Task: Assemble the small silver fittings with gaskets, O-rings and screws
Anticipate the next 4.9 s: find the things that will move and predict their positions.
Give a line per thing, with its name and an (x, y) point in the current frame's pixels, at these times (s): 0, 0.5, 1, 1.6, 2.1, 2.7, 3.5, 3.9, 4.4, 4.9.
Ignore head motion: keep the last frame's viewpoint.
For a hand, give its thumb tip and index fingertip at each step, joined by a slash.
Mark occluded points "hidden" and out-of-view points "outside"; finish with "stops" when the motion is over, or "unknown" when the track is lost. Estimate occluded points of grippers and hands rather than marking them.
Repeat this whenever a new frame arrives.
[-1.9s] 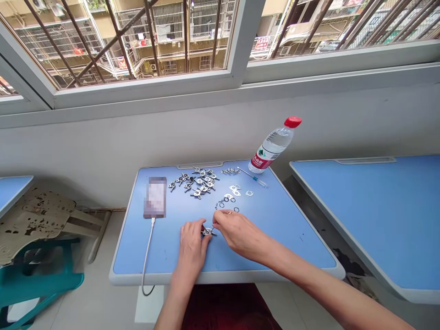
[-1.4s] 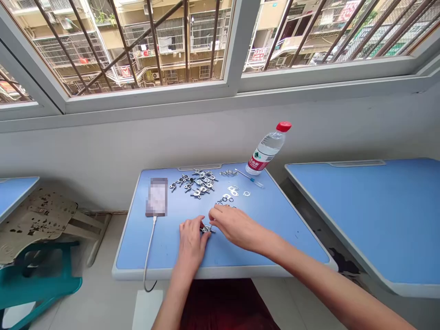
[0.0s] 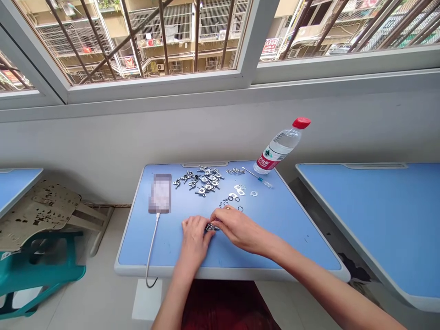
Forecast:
small thin screwdriver: (212, 221) (213, 221) hidden hidden hidden hidden hidden (223, 213) (219, 218) (214, 219)
right hand: (215, 220)/(216, 229) (215, 220)/(217, 230) (219, 221)/(220, 234) (208, 216)/(215, 229) (226, 224)/(218, 230) (211, 220)/(213, 230) (225, 224)/(215, 230) (224, 209)/(224, 217) (229, 216)/(223, 225) (230, 221)/(219, 225)

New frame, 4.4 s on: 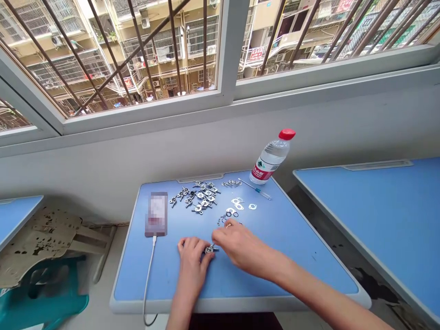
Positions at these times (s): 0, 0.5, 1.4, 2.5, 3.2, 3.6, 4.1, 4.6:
silver valve fitting: (209, 249) (209, 248) (192, 193) hidden hidden hidden hidden hidden
silver valve fitting: hidden hidden hidden hidden (186, 216) (184, 228) (205, 250) (208, 250)
small thin screwdriver: (215, 241) (211, 241) (228, 211) (231, 209) (232, 210) (238, 204) (247, 195) (256, 185)
left hand: (209, 250)/(212, 250) (205, 249)/(212, 250) (194, 194)/(193, 194) (192, 196)/(195, 191) (186, 224)/(185, 209) (183, 231)/(187, 229) (201, 256)/(203, 240) (207, 252)/(210, 245)
right hand: (225, 238)/(220, 248) (228, 243)/(217, 249) (232, 203)/(229, 211) (235, 204)/(234, 212) (235, 205)/(234, 213) (243, 199)/(242, 207) (252, 190)/(250, 194) (259, 186)/(256, 195)

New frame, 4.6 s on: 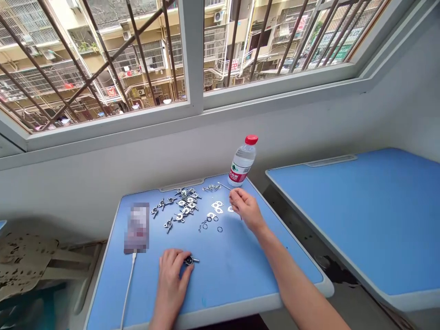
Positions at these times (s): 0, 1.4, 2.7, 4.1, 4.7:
small thin screwdriver: (229, 190) hidden (205, 244) (201, 274) (216, 253)
small silver valve lever: hidden (218, 186) (193, 258) (193, 261) (194, 262)
right hand: (231, 191)/(231, 200) (222, 190)/(218, 185) (201, 255)/(197, 264) (198, 261)/(201, 271) (210, 248)/(209, 253)

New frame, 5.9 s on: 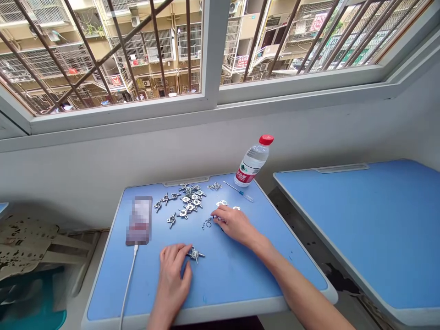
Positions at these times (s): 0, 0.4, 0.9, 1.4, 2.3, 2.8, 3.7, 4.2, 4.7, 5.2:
small thin screwdriver: hidden hidden (214, 266) (208, 265) (238, 219) (230, 213) hidden hidden hidden hidden
thin dark O-ring: hidden (209, 223) (200, 267) (198, 257) (195, 255) stops
right hand: (217, 219)/(212, 218) (211, 225)/(210, 225) (209, 264)/(204, 272) (208, 260)/(204, 267) (232, 218)/(228, 220) (226, 213)/(222, 215) (221, 214)/(218, 216) (228, 219)/(221, 222) (222, 217)/(221, 216) (222, 219)/(221, 222)

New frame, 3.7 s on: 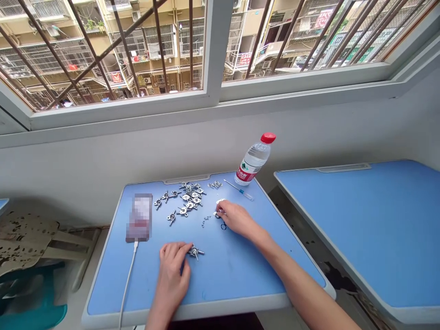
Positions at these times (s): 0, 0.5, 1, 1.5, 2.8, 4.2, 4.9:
small thin screwdriver: hidden hidden hidden hidden (206, 262) (209, 252) (210, 257)
flat silver gasket plate: (216, 214) (216, 214) (218, 216) (219, 217) (197, 256) stops
left hand: (182, 257)/(194, 246) (182, 256)/(193, 245) (183, 256)/(193, 245) (183, 257)/(195, 246) (184, 261)/(196, 248) (192, 250)/(196, 248) (191, 249)/(196, 248)
right hand: (221, 212)/(218, 214) (228, 217)/(220, 220) (222, 215)/(221, 214) (222, 217)/(221, 220) (207, 257)/(201, 264) (209, 252)/(207, 256) (209, 255)/(208, 260)

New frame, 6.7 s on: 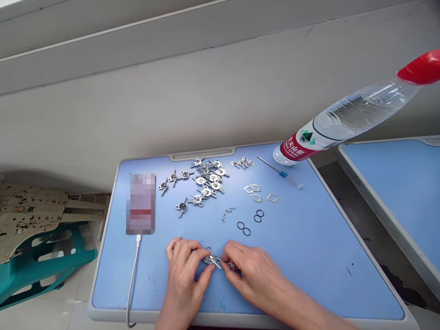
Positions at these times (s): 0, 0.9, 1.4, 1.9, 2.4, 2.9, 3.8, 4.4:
small thin screwdriver: (231, 266) (231, 265) (234, 274) (237, 268) (235, 278) (225, 287) (233, 277) (233, 277)
right hand: (229, 261)/(228, 269) (229, 260)/(228, 268) (225, 269)/(223, 271) (230, 263)/(225, 264) (226, 271)/(223, 272) (221, 273)/(219, 288) (225, 265)/(223, 271) (225, 265)/(223, 272)

